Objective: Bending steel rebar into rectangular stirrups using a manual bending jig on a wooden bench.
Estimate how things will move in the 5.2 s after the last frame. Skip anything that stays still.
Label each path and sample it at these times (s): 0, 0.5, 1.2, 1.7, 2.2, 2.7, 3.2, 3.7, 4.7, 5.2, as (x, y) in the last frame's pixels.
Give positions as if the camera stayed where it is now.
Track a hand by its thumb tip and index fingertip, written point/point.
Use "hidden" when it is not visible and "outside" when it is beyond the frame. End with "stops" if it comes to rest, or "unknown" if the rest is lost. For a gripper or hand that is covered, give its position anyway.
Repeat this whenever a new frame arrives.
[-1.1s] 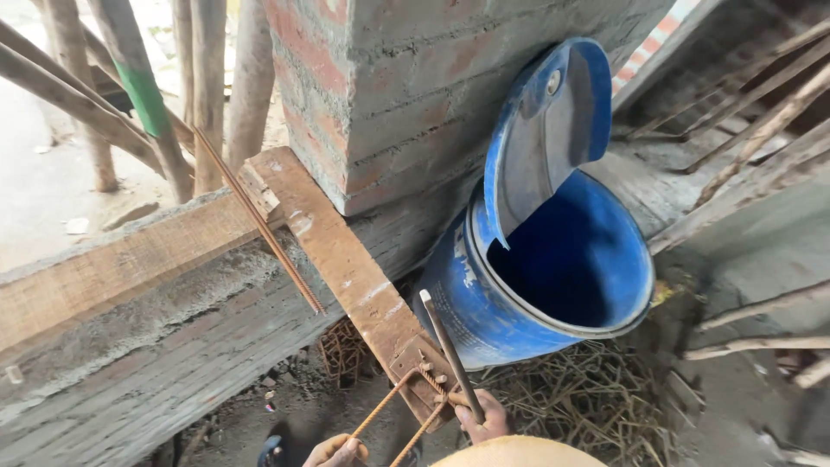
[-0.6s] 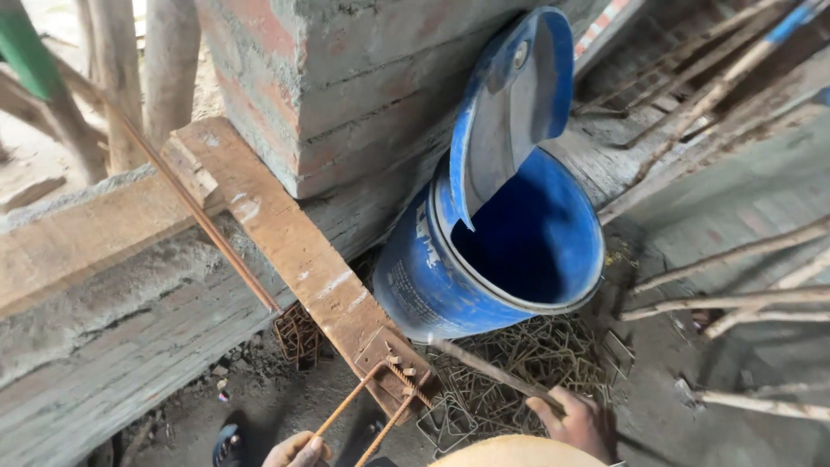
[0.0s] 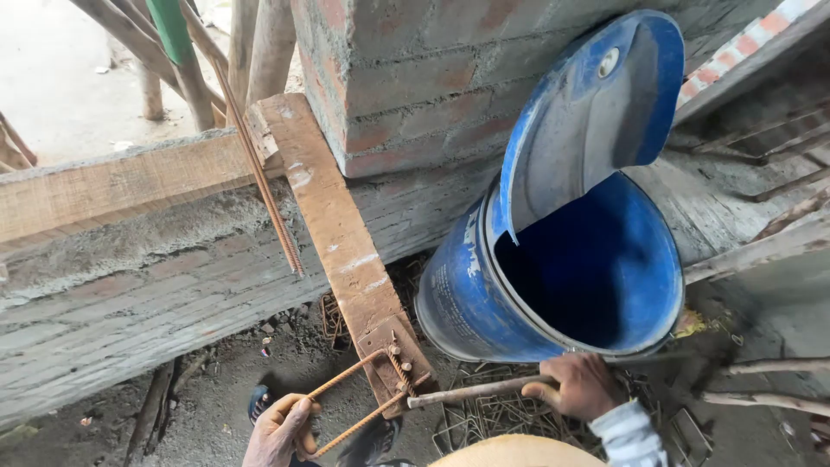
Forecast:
rusty rectangular rebar stirrup: (350, 403) (348, 400) (354, 372) (366, 374) (379, 376) (381, 352) (382, 358) (370, 356) (371, 359) (378, 335)
long steel bending lever: (534, 381) (528, 406) (459, 440) outside (467, 375) (434, 344) (453, 372) (546, 435) (541, 390) hidden
left hand: (303, 402)/(316, 410) (307, 397)/(317, 399) (314, 379)/(325, 381) unknown
right hand: (526, 392)/(547, 381) (635, 425)/(637, 419) unknown

